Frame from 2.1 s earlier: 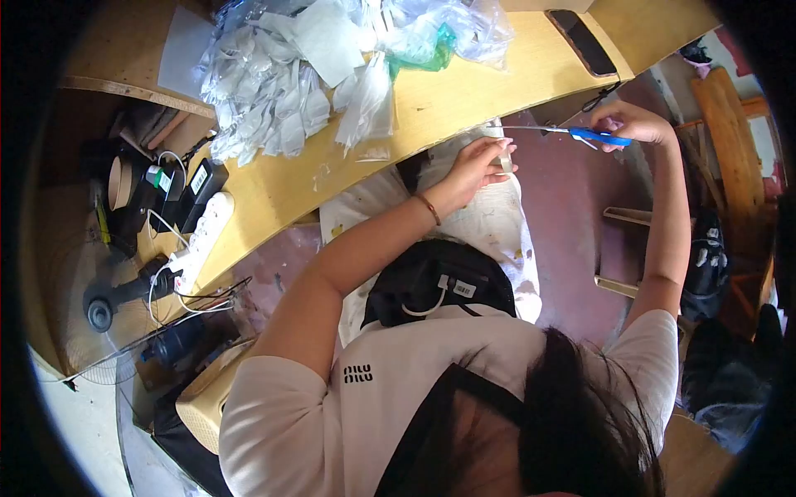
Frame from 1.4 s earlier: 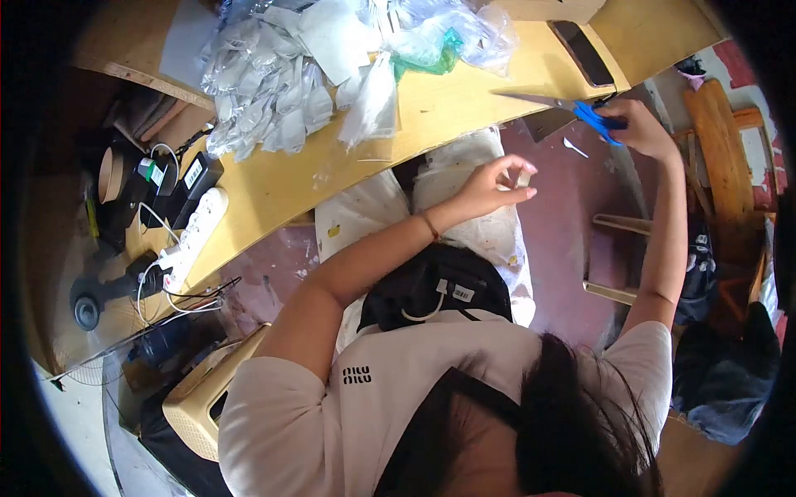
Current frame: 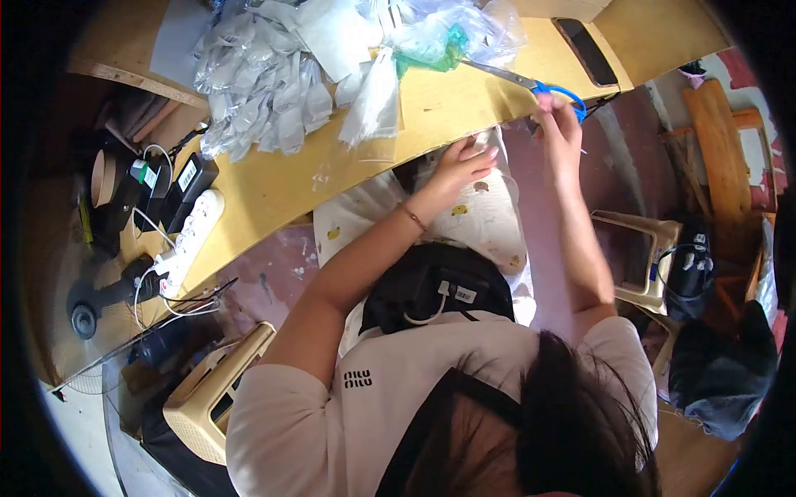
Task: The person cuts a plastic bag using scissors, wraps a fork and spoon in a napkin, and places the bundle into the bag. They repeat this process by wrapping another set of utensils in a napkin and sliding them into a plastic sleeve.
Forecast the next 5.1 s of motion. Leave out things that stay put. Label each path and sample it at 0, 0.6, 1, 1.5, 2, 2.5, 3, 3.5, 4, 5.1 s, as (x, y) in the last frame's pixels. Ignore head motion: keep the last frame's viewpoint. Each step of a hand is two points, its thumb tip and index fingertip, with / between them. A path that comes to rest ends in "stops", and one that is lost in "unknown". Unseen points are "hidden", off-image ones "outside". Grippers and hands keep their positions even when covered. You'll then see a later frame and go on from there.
bagged napkin and cutlery set: (372, 98) (372, 98) (372, 98) (374, 105) (396, 113) (423, 108) (439, 120) (432, 111) (415, 83) (382, 106)
left hand: (488, 151)/(482, 140) (324, 186)/(325, 173) (310, 169)/(329, 146) (334, 164)/(348, 156) (378, 110)/(378, 105) (427, 42)/(421, 23) (432, 62)/(429, 44) (425, 44)/(427, 39) (394, 82)/(393, 69) (380, 118)/(367, 124)
right hand: (538, 109)/(537, 100) (507, 123)/(502, 130) (506, 123)/(503, 129) (507, 103)/(506, 109) (387, 131)/(456, 66) (443, 21)/outside (451, 33)/outside (443, 25)/outside (424, 72)/(449, 12) (393, 116)/(425, 72)

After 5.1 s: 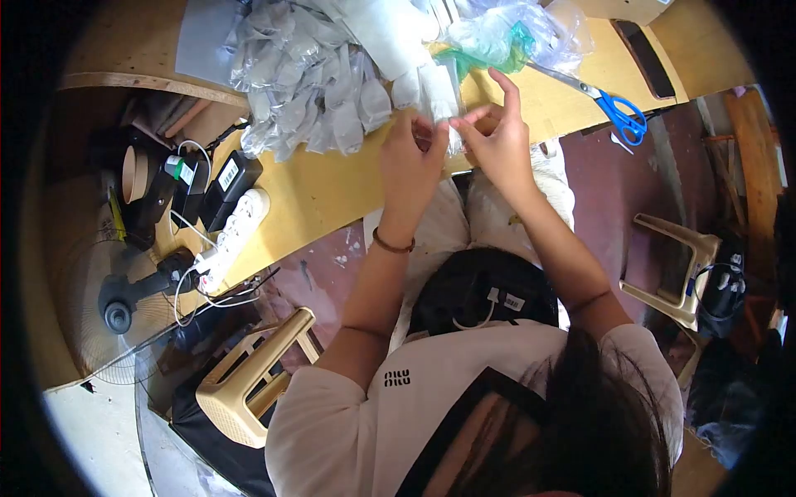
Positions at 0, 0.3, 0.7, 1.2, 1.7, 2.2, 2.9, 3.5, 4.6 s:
bagged napkin and cutlery set: (440, 106) (446, 108) (473, 127) (475, 132) (453, 140) (448, 145) (449, 139) (197, 33) hidden
white paper napkin: hidden hidden hidden hidden hidden hidden (384, 17) (384, 17) (323, 94)
left hand: (444, 125)/(429, 129) (459, 146)/(447, 134) (454, 163)/(458, 153) (453, 150)/(425, 119) (442, 144)/(429, 112) (442, 146)/(429, 115) (441, 146)/(428, 118) (213, 48)/(188, 38) (314, 121)/(317, 110)
right hand: (457, 123)/(492, 77) (456, 124)/(501, 82) (477, 131)/(554, 89) (504, 141)/(560, 100) (472, 132)/(478, 131) (455, 134)/(477, 132) (451, 137)/(486, 110) (504, 104)/(503, 96) (493, 113)/(492, 109)

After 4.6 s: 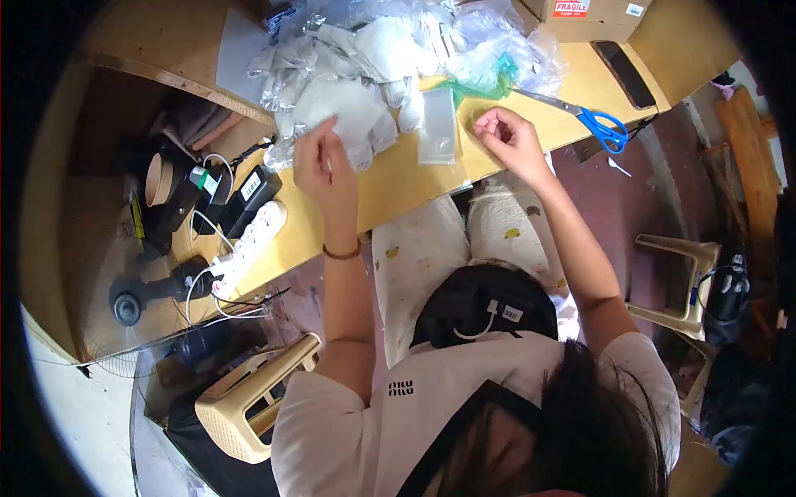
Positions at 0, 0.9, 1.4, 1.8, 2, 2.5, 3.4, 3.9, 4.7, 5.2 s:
white paper napkin: (341, 114) (368, 168) (378, 129) (362, 113) (425, 133) (416, 129) (411, 174) (407, 161) (418, 134) (432, 124)
white plastic spoon: hidden hidden (437, 51) (445, 132) (452, 123) (449, 123) (393, 134) (381, 143) (400, 111) hidden
white plastic fork: hidden hidden hidden hidden hidden hidden hidden hidden (575, 9) (455, 121)
left hand: (333, 134)/(335, 126) (375, 176)/(368, 159) (392, 143)/(385, 120) (381, 132)/(383, 116) (446, 155)/(445, 138) (421, 140)/(426, 128) (384, 164)/(394, 147) (390, 169)/(399, 164) (417, 132)/(395, 109) (446, 131)/(376, 85)
right hand: (483, 132)/(482, 129) (416, 70)/(435, 55) (433, 48)/(447, 47) (461, 106)/(457, 101) (452, 103)/(454, 97) (454, 92)/(455, 91) (522, 47)/(526, 42) (516, 39)/(515, 33) (581, 12)/(583, 20) (462, 132)/(464, 122)

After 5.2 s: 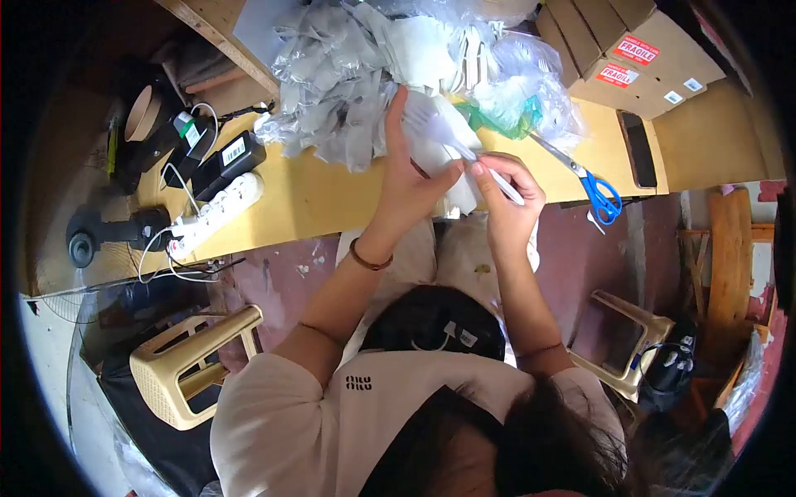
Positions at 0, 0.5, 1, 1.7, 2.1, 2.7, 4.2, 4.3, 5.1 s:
white paper napkin: (445, 149) (444, 157) (448, 161) (439, 171) (439, 169) (444, 169) (443, 173) (444, 172) (453, 199)
white plastic fork: (473, 158) (462, 167) (461, 174) (462, 170) (455, 160) (429, 157) (371, 154) (369, 154) (418, 165)
left hand: (460, 164)/(404, 92) (463, 177)/(411, 113) (459, 189)/(429, 134) (428, 164)/(449, 152) (399, 151)/(446, 130) (412, 155)/(426, 132) (369, 143)/(393, 138) (371, 147)/(393, 139) (430, 158)/(452, 171)
right hand: (475, 171)/(481, 162) (469, 193)/(478, 176) (472, 198)/(476, 183) (471, 192)/(474, 175) (475, 190)/(478, 171) (467, 194)/(472, 175) (450, 230)/(469, 170) (445, 216)/(484, 164) (453, 219)/(447, 200)

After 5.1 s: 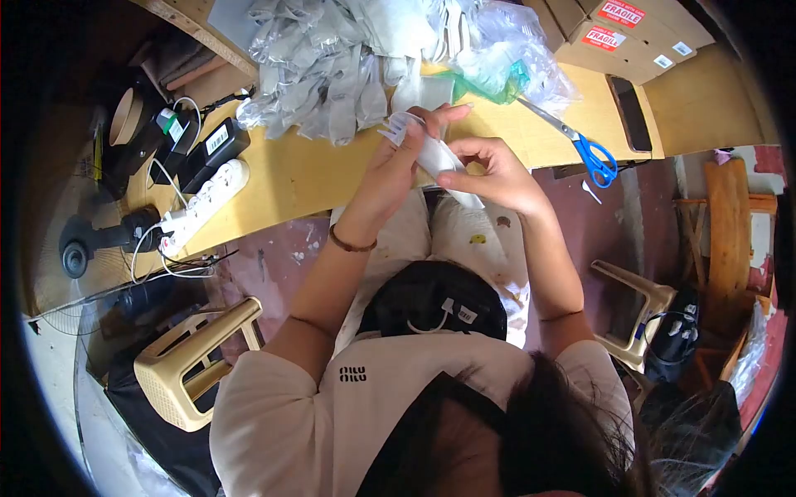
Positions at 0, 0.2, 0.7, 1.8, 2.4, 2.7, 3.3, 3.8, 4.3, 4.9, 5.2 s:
white paper napkin: (440, 162) (443, 165) (515, 137) (490, 143) (488, 147) (505, 146) (495, 141) (487, 153) (518, 149) (518, 154) (573, 136)
white plastic fork: (402, 129) (404, 130) (523, 77) (506, 75) (510, 81) (537, 78) (529, 80) (511, 86) (549, 82) (551, 85) (656, 98)
clear plastic sleeve: hidden hidden (431, 123) (421, 120) (441, 145) (445, 172) (431, 179) (452, 150) (453, 152) (456, 164) (477, 206)
left hand: (413, 119)/(437, 132) (417, 121)/(440, 136) (430, 135)/(429, 114) (420, 131)/(405, 94) (450, 168)/(422, 105) (437, 161)/(420, 124) (407, 151)/(435, 163) (459, 146)/(458, 137) (444, 145)/(446, 141) (454, 151)/(449, 147) (461, 177)/(446, 168)
right hand: (442, 182)/(435, 164) (441, 179)/(440, 173) (517, 146)/(508, 142) (491, 147)/(478, 145) (494, 154)/(483, 151) (506, 150)/(498, 145) (498, 148)/(493, 143) (490, 162)/(483, 158) (523, 158)/(511, 148) (513, 162)/(510, 157) (578, 148)/(578, 122)

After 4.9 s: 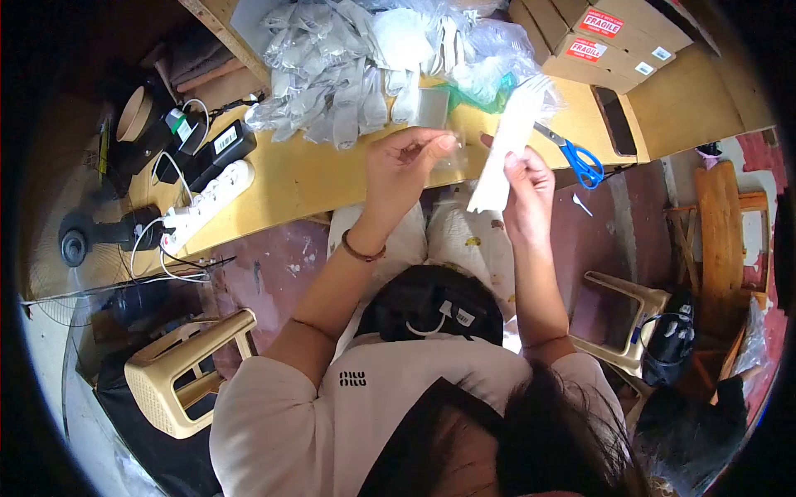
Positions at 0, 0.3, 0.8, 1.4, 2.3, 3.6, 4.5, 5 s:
white paper napkin: (507, 149) (555, 126) (538, 117) (509, 114) (473, 127) (478, 118) (476, 117) (481, 111)
white plastic fork: (535, 87) (624, 87) (612, 65) (550, 46) (495, 62) (496, 53) (512, 66) (521, 56)
clear plastic sleeve: (453, 159) (472, 195) (475, 204) (478, 217) (471, 220) (469, 205) (455, 187) (452, 187)
left hand: (450, 147)/(446, 144) (457, 169)/(444, 161) (460, 182)/(447, 160) (467, 193)/(457, 182) (466, 198)/(465, 177) (454, 177)/(451, 150) (457, 156)/(431, 110) (461, 160)/(436, 103)
right hand: (504, 156)/(501, 152) (560, 136)/(558, 114) (534, 135)/(540, 117) (505, 135)/(504, 119) (477, 140)/(472, 129) (479, 132)/(478, 121) (472, 133)/(474, 119) (479, 121)/(480, 108)

